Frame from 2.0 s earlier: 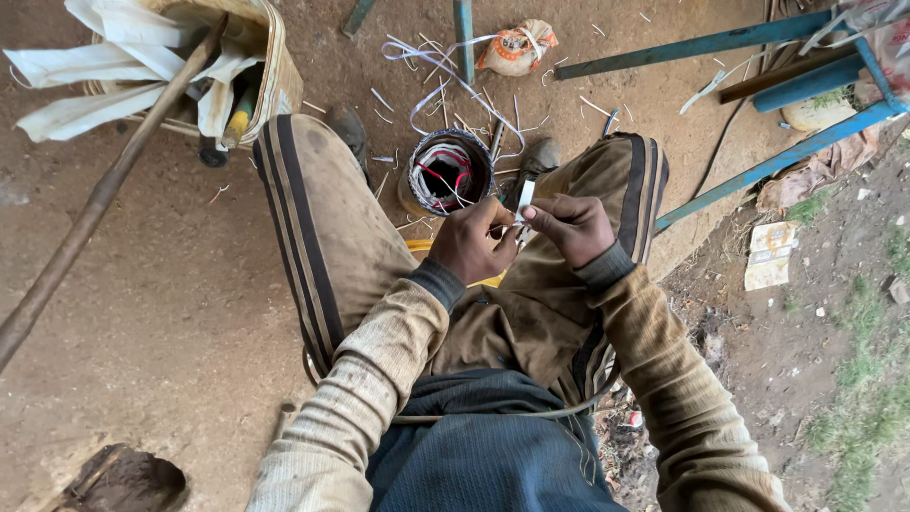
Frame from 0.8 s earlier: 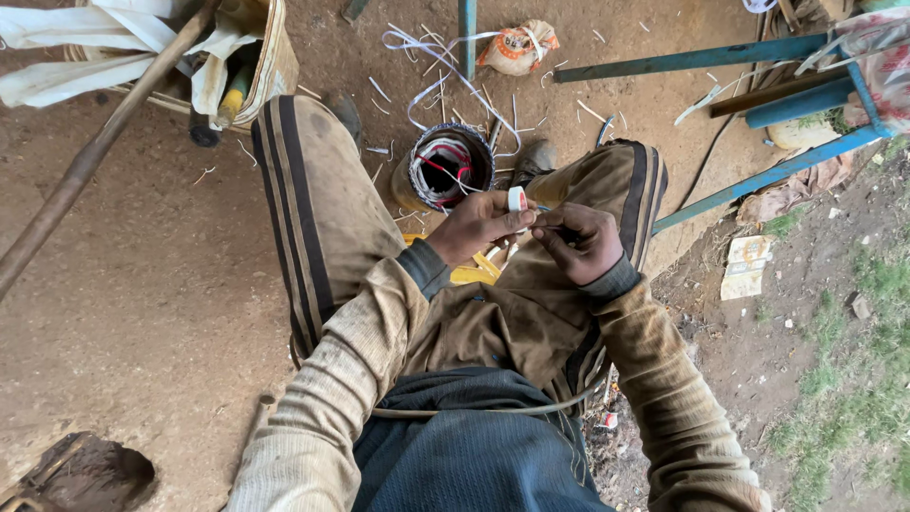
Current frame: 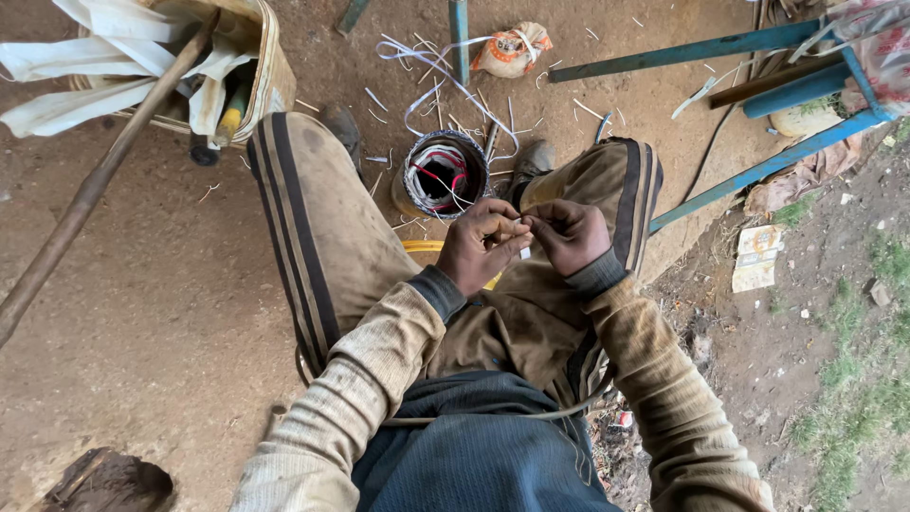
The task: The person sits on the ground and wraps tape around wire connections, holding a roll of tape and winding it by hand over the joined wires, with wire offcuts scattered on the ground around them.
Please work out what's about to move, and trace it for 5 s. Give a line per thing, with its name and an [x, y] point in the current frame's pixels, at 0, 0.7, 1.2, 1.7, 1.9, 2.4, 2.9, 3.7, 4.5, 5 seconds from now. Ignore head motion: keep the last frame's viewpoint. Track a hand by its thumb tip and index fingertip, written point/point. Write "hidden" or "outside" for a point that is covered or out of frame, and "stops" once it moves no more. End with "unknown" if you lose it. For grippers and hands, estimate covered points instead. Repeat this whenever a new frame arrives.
white tape roll: [522, 249] [507, 208] [496, 209] [523, 250] [502, 208] [496, 198] [522, 242] [496, 200] [518, 250] [502, 206]
left hand: [524, 244]/[518, 230] [523, 237]/[500, 171] [521, 219]/[519, 202] [526, 248]/[522, 228] [511, 230]/[485, 211] [513, 209]/[519, 205] [525, 269]/[518, 226] [517, 210]/[518, 200] [522, 245]/[517, 225] [521, 228]/[511, 188]

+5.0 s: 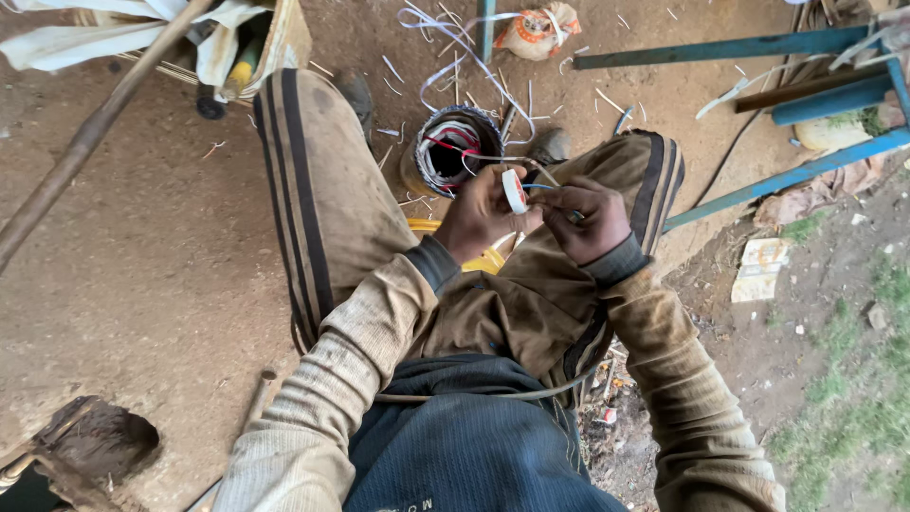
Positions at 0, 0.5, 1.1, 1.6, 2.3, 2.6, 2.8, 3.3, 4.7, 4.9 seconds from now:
white tape roll: [515, 191] [512, 208] [508, 181] [502, 186] [499, 189] [508, 185] [505, 180] [526, 222] [525, 225] [506, 178]
grey cable with spliced coloured wires: [537, 198] [532, 205] [517, 204] [527, 203] [511, 208] [523, 199] [533, 197] [529, 193] [526, 191] [518, 197]
left hand: [532, 216]/[526, 174] [533, 232]/[517, 184] [520, 208]/[505, 151] [520, 194]/[522, 177] [519, 203]/[482, 190] [526, 212]/[520, 163] [523, 192]/[527, 180] [523, 234]/[529, 199] [528, 219]/[531, 199] [527, 195]/[484, 162]
right hand: [544, 210]/[539, 197] [535, 201]/[539, 196] [527, 203]/[526, 196] [535, 205]/[538, 200] [519, 210]/[522, 207] [527, 202]/[527, 194] [535, 206]/[535, 188] [533, 196]/[535, 187] [531, 193]/[532, 192] [524, 200]/[527, 195]

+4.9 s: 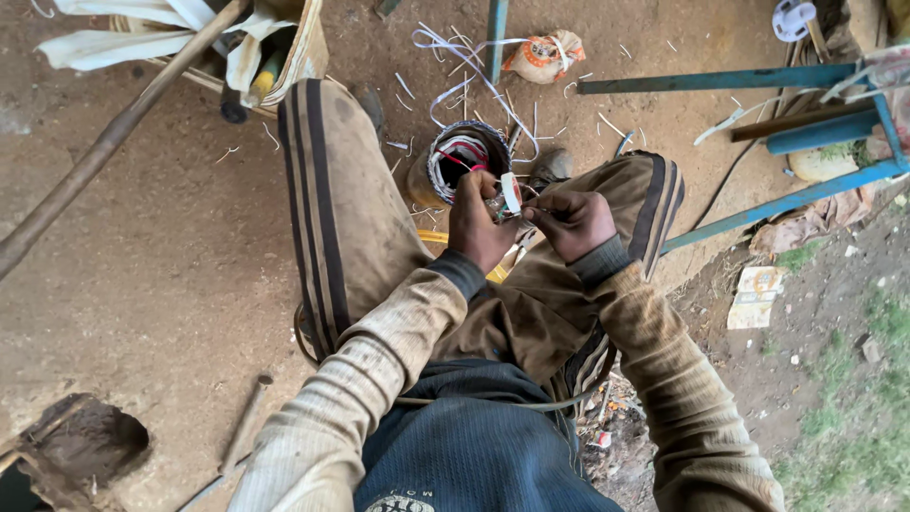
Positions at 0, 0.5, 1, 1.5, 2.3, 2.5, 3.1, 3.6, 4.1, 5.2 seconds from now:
white tape roll: [510, 193] [510, 192] [529, 230] [515, 201] [525, 234] [499, 193] [498, 198] [513, 194] [537, 220] [525, 188]
grey cable with spliced coloured wires: [522, 212] [541, 208] [534, 202] [533, 206] [528, 199] [519, 205] [525, 199] [526, 195] [532, 192] [532, 209]
left hand: [531, 210]/[490, 178] [532, 203]/[536, 184] [535, 234]/[536, 213] [532, 223]/[528, 161] [524, 228]/[528, 202] [526, 206]/[492, 175] [525, 213]/[519, 180] [533, 212]/[505, 196] [524, 230]/[522, 219] [541, 210]/[521, 212]
right hand: [527, 215]/[530, 211] [541, 214]/[536, 207] [538, 203]/[541, 192] [539, 207]/[540, 200] [531, 205]/[534, 199] [519, 213]/[521, 205] [533, 200]/[537, 197] [530, 201]/[530, 194] [544, 199]/[543, 200] [540, 208]/[539, 203]

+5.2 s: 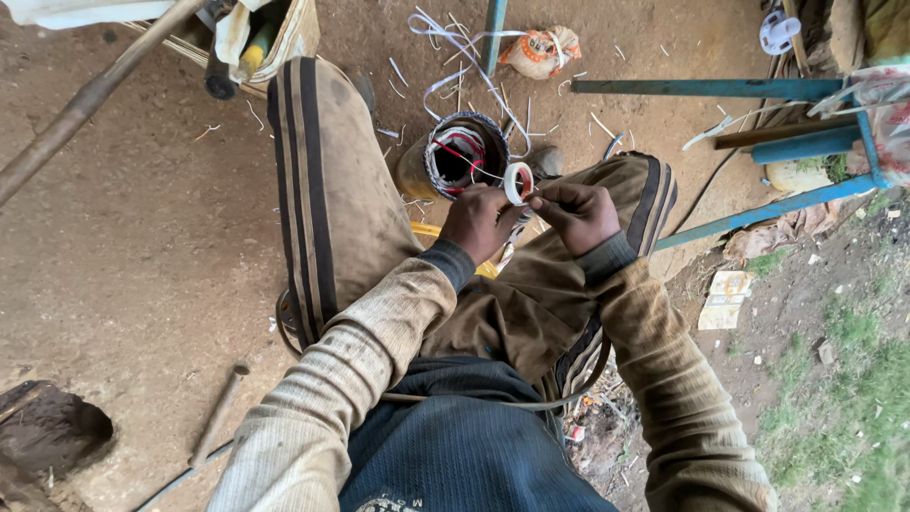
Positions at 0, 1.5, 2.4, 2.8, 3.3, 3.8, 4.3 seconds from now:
white tape roll: [519, 183] [491, 183] [496, 188] [504, 221] [510, 187] [508, 195] [508, 242]
grey cable with spliced coloured wires: [525, 205] [489, 202] [493, 212] [516, 210] [496, 208] [517, 214] [523, 215]
left hand: [534, 207]/[514, 208] [491, 206]/[482, 194] [506, 217]/[493, 200] [506, 211]/[491, 215] [506, 224]/[495, 212] [512, 224]/[495, 215] [508, 219]/[499, 219]
right hand: [533, 205]/[532, 200] [486, 210]/[492, 195] [502, 216]/[502, 196] [521, 241]/[511, 226] [502, 213]/[505, 197] [529, 223]/[531, 209] [533, 254]/[521, 245]

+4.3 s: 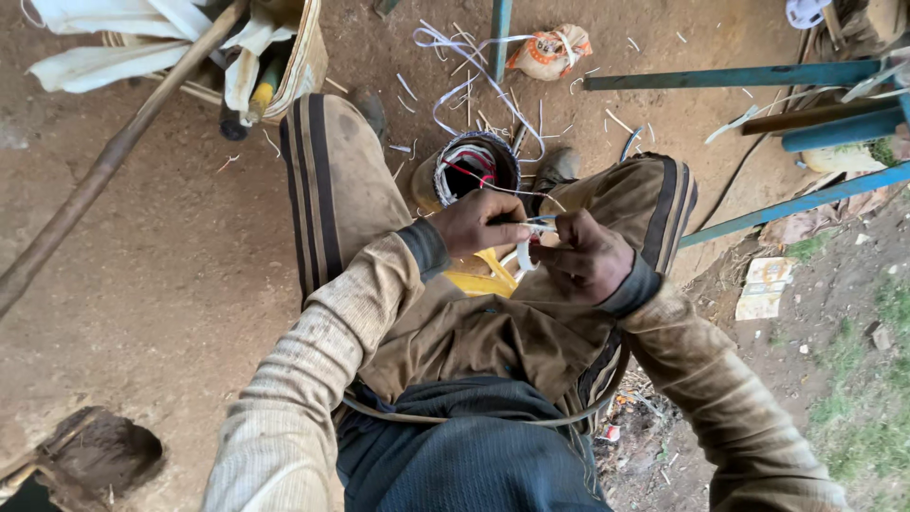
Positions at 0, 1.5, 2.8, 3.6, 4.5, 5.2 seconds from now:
white tape roll: [526, 255] [530, 215] [530, 220] [545, 216] [518, 257] [524, 219]
grey cable with spliced coloured wires: [539, 226] [533, 238] [532, 239] [527, 239] [518, 237] [528, 223]
left hand: [524, 231]/[515, 231] [540, 247]/[532, 232] [530, 252]/[513, 240] [529, 253]/[526, 241] [510, 252]/[513, 243] [520, 247]/[534, 204]
right hand: [552, 265]/[539, 257] [556, 247]/[554, 236] [552, 256]/[550, 240] [535, 245]/[540, 232] [538, 281]/[530, 266] [537, 228]/[538, 214]

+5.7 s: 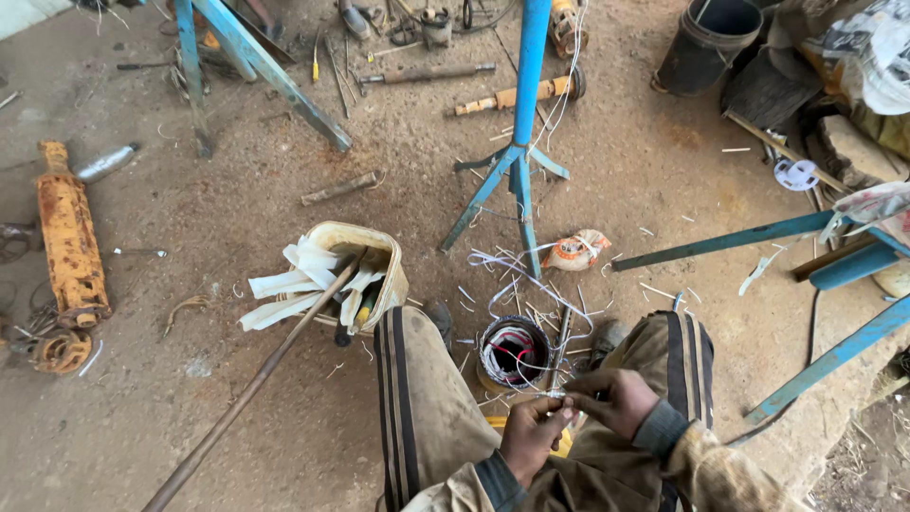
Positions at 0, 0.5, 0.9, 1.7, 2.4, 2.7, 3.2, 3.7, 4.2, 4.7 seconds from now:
white tape roll: [557, 414] [554, 435] [554, 432] [543, 390] [535, 388] [529, 415] [523, 393] [537, 330] [530, 335] [519, 334]
grey cable with spliced coloured wires: [562, 395] [555, 412] [549, 402] [561, 380] [572, 382] [590, 390] [566, 369] [569, 344] [560, 355] [555, 355]
left hand: [571, 410]/[575, 410] [557, 413]/[564, 431] [549, 405]/[545, 439] [559, 398]/[554, 396] [549, 403]/[548, 380] [541, 431]/[540, 417] [536, 402]/[532, 402] [548, 341]/[545, 338] [545, 345]/[540, 342] [533, 339]/[536, 337]
right hand: [571, 402]/[568, 387] [559, 415]/[554, 417] [553, 405]/[553, 408] [582, 400]/[563, 375] [582, 381]/[583, 379] [601, 391]/[605, 376] [567, 389]/[573, 377] [585, 378]/[586, 341] [568, 381]/[572, 366] [570, 371]/[567, 362]

